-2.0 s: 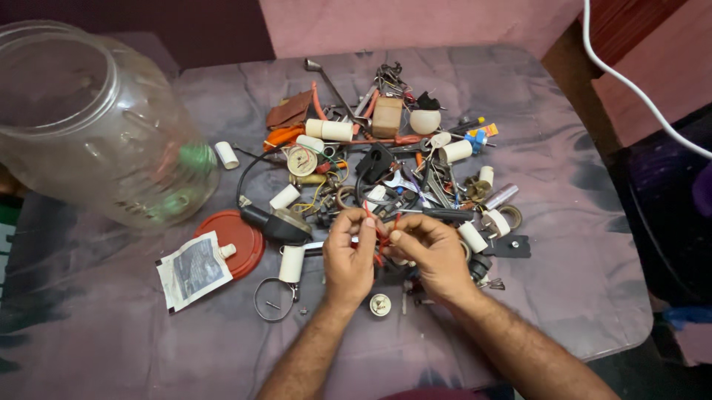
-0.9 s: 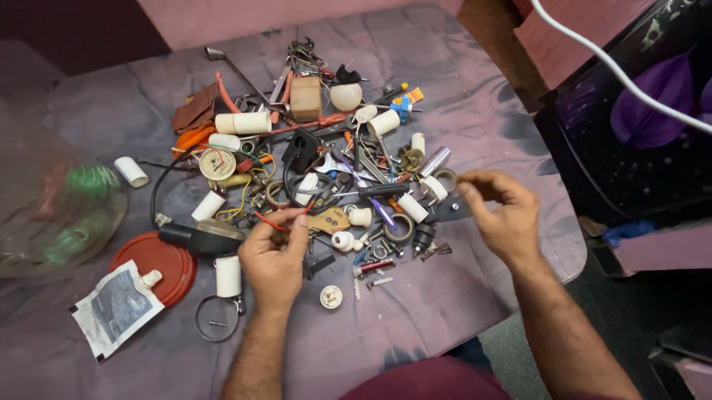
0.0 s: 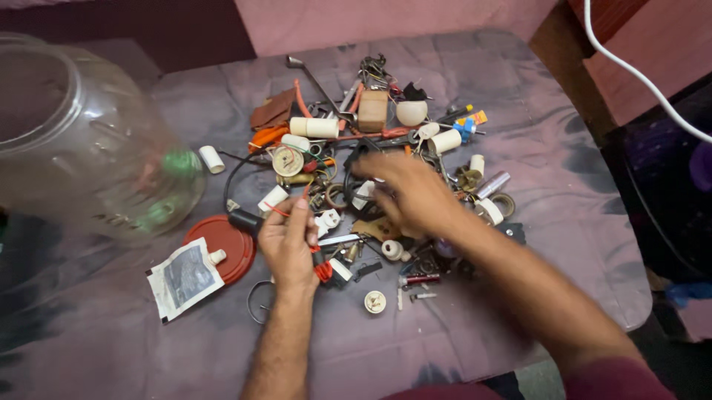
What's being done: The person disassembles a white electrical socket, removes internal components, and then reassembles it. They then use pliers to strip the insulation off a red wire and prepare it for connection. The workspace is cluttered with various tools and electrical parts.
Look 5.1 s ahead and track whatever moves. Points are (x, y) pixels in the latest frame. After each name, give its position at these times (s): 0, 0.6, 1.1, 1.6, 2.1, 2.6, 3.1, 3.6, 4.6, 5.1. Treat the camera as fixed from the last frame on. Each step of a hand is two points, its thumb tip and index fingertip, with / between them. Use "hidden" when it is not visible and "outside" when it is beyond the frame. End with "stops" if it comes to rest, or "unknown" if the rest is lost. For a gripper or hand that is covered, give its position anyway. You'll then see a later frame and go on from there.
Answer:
red wire: (289, 216) (300, 217) (304, 218) (308, 217) (308, 211) (317, 213) (320, 212) (327, 216) (341, 218) (350, 219)
orange-handled pliers: (323, 109) (323, 109) (311, 108) (324, 105) (338, 102) (381, 96) (405, 174) (388, 217) (397, 216) (408, 223)
left hand: (301, 203)/(305, 203) (315, 207)/(318, 204) (319, 209)/(322, 206) (322, 210)/(325, 207) (325, 208)/(327, 204) (334, 207)/(334, 204) (339, 206)/(341, 203) (347, 212)/(345, 205) (367, 206)/(365, 197) (380, 214)/(376, 208)
right hand: (376, 195)/(360, 168) (338, 125)/(331, 116) (358, 125)/(351, 120) (313, 114)/(298, 108) (343, 107)/(339, 96) (384, 87)/(390, 75) (402, 182)/(392, 180) (416, 244)/(371, 228) (394, 244)/(377, 222) (401, 244)/(399, 219)

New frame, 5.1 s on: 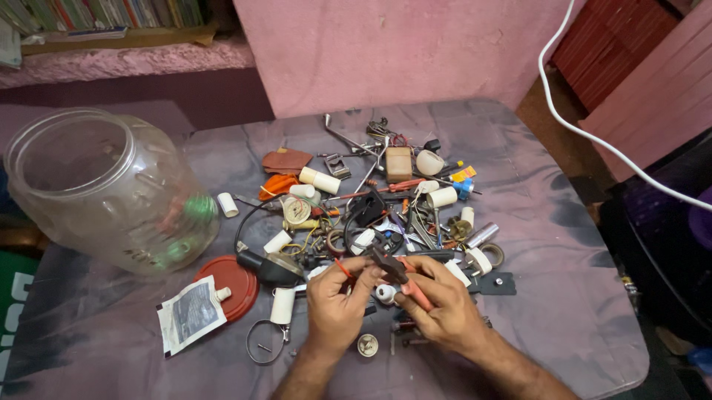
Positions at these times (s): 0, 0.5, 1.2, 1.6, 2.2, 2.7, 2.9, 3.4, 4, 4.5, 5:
red wire: (349, 273) (358, 276) (368, 267) (372, 265) (378, 264) (378, 265) (376, 266) (379, 268) (377, 277) stops
orange-handled pliers: (403, 279) (406, 284) (408, 282) (403, 279) (429, 264) (417, 278) (416, 278) (420, 281) (413, 287) (407, 290) (398, 290)
left hand: (377, 269)/(374, 263) (378, 272)/(385, 277) (400, 271)/(361, 286) (395, 260)/(364, 284) (409, 280)/(360, 290) (385, 262)/(387, 282) (386, 265)/(391, 280) (390, 267)/(395, 283) (408, 282)/(391, 290) (403, 270)/(366, 295) (401, 269)/(378, 292)
right hand: (397, 299)/(396, 275) (399, 303)/(401, 281) (400, 304)/(392, 292) (395, 304)/(380, 294) (423, 290)/(400, 270) (413, 308)/(391, 277) (413, 308)/(399, 286) (412, 302)/(408, 302) (411, 311)/(396, 312) (415, 309)/(393, 323) (407, 305)/(380, 318)

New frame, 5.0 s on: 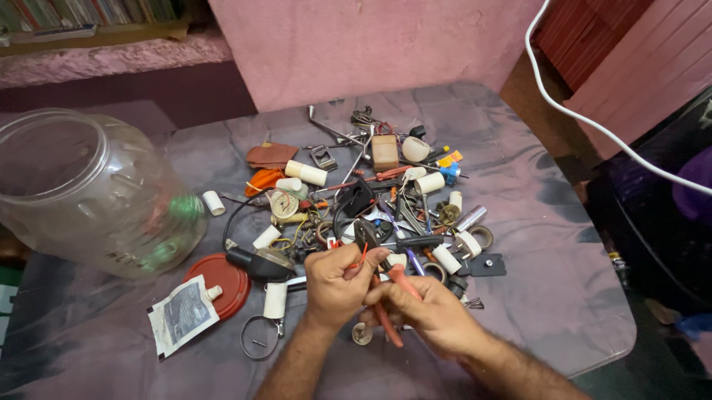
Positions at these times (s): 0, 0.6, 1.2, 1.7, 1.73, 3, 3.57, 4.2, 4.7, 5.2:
red wire: (360, 259) (364, 273) (368, 275) (370, 268) (370, 267) (359, 249) (365, 246) (343, 285) (330, 289) (336, 298)
orange-handled pliers: (383, 273) (391, 280) (390, 282) (402, 281) (402, 281) (400, 260) (407, 256) (360, 267) (325, 318) (304, 316)
left hand: (385, 252)/(363, 276) (391, 261)/(356, 288) (391, 263)/(356, 291) (386, 269)/(368, 265) (385, 267)/(370, 262) (370, 245)/(363, 238) (388, 258)/(365, 236) (364, 274)/(364, 258) (320, 305)/(339, 310) (312, 318)/(323, 302)
right hand: (392, 287)/(367, 302) (397, 294)/(388, 321) (407, 301)/(380, 325) (405, 301)/(394, 319) (404, 300)/(392, 315) (391, 280)/(392, 261) (400, 273)/(401, 258) (362, 303)/(362, 279) (346, 274)/(333, 246) (308, 280)/(312, 281)

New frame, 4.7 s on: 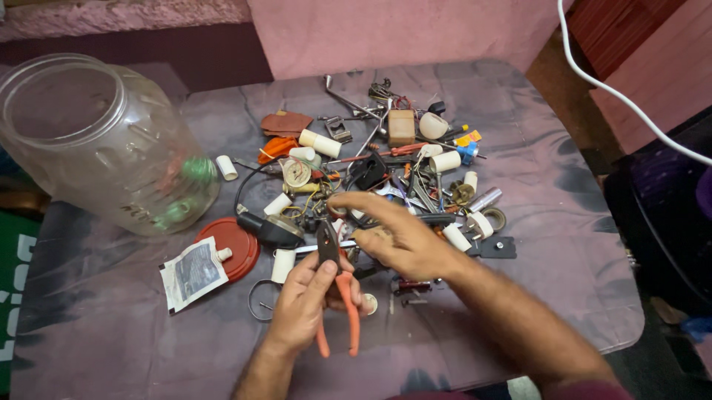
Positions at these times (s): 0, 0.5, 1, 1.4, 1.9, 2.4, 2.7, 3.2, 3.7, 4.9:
red wire: (339, 250) (345, 259) (331, 243) (345, 239) (369, 234) (354, 215) (350, 245) (364, 251) (350, 248) (368, 215)
orange-handled pliers: (333, 278) (313, 273) (312, 272) (301, 267) (340, 250) (331, 259) (324, 261) (320, 261) (325, 261) (328, 248)
left hand: (329, 265)/(347, 271) (321, 275)/(333, 262) (309, 274)/(330, 266) (293, 268)/(315, 260) (339, 255)/(354, 248) (334, 260)/(346, 256) (322, 266)/(340, 257) (311, 265)/(333, 258) (329, 264)/(344, 252) (334, 245)/(345, 237)
right hand: (358, 234)/(347, 206) (319, 239)/(323, 241) (327, 236)/(326, 239) (341, 226)/(353, 235) (370, 168)/(370, 194) (336, 228)/(336, 206) (330, 240)/(311, 210) (326, 241)/(349, 226) (335, 239)/(360, 223) (363, 223)/(376, 213)

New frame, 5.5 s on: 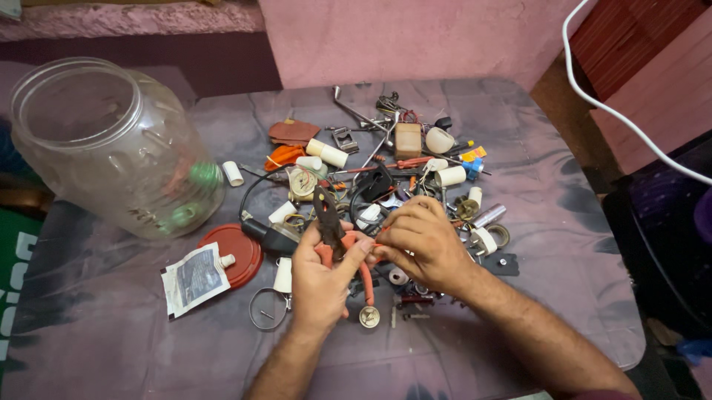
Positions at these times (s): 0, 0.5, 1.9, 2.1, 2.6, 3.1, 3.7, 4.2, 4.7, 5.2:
red wire: (377, 246) (381, 245) (404, 237) (404, 234) (396, 234) (401, 235) (397, 238) (398, 240) (396, 235) (382, 229)
orange-handled pliers: (339, 248) (342, 251) (380, 251) (378, 239) (435, 223) (554, 214) (592, 199) (572, 223) (442, 255) (423, 260)
left hand: (365, 242)/(352, 229) (364, 248)/(360, 233) (397, 252)/(397, 244) (391, 239)/(393, 232) (386, 231)/(395, 225) (393, 231)/(398, 226) (391, 224)/(391, 224) (390, 229)/(394, 224) (385, 229)/(386, 228) (385, 238)/(385, 232)
right hand: (378, 254)/(382, 240) (385, 252)/(383, 242) (400, 217)/(407, 204) (408, 215)/(412, 201) (468, 201)/(449, 198) (560, 201)/(556, 195) (604, 209)/(599, 197) (577, 213)/(573, 193) (442, 272)/(419, 231) (423, 257)/(413, 248)

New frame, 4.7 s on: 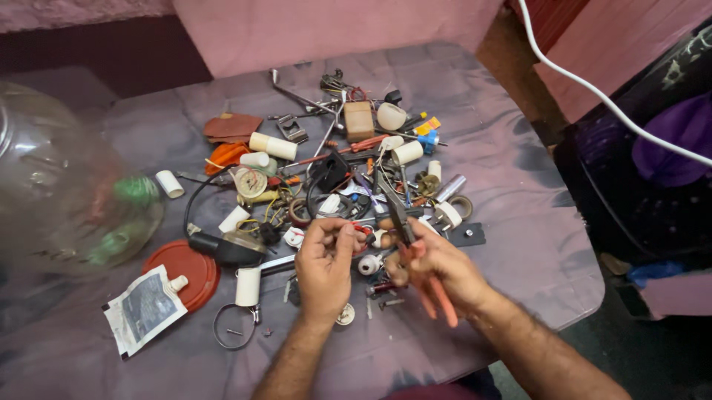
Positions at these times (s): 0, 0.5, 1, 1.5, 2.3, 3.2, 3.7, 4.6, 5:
red wire: (360, 232) (345, 230) (331, 233) (331, 236) (337, 239) (356, 250) (341, 231) (339, 231) (330, 230)
orange-handled pliers: (411, 247) (392, 253) (393, 258) (390, 260) (392, 260) (379, 247) (371, 234) (363, 248) (361, 251)
left hand: (348, 228)/(349, 226) (349, 239)/(349, 232) (357, 244)/(352, 238) (361, 244)/(352, 239) (363, 247)/(353, 244) (354, 235)/(361, 244) (365, 227)/(335, 251) (357, 216)/(330, 254) (348, 210)/(331, 249)
right hand: (413, 265)/(384, 224) (391, 251)/(381, 241) (389, 272)/(381, 281) (385, 281)/(375, 278) (382, 273)/(392, 283) (373, 267)/(380, 260) (367, 255)/(373, 256) (363, 260)/(352, 278) (367, 258)/(351, 275)

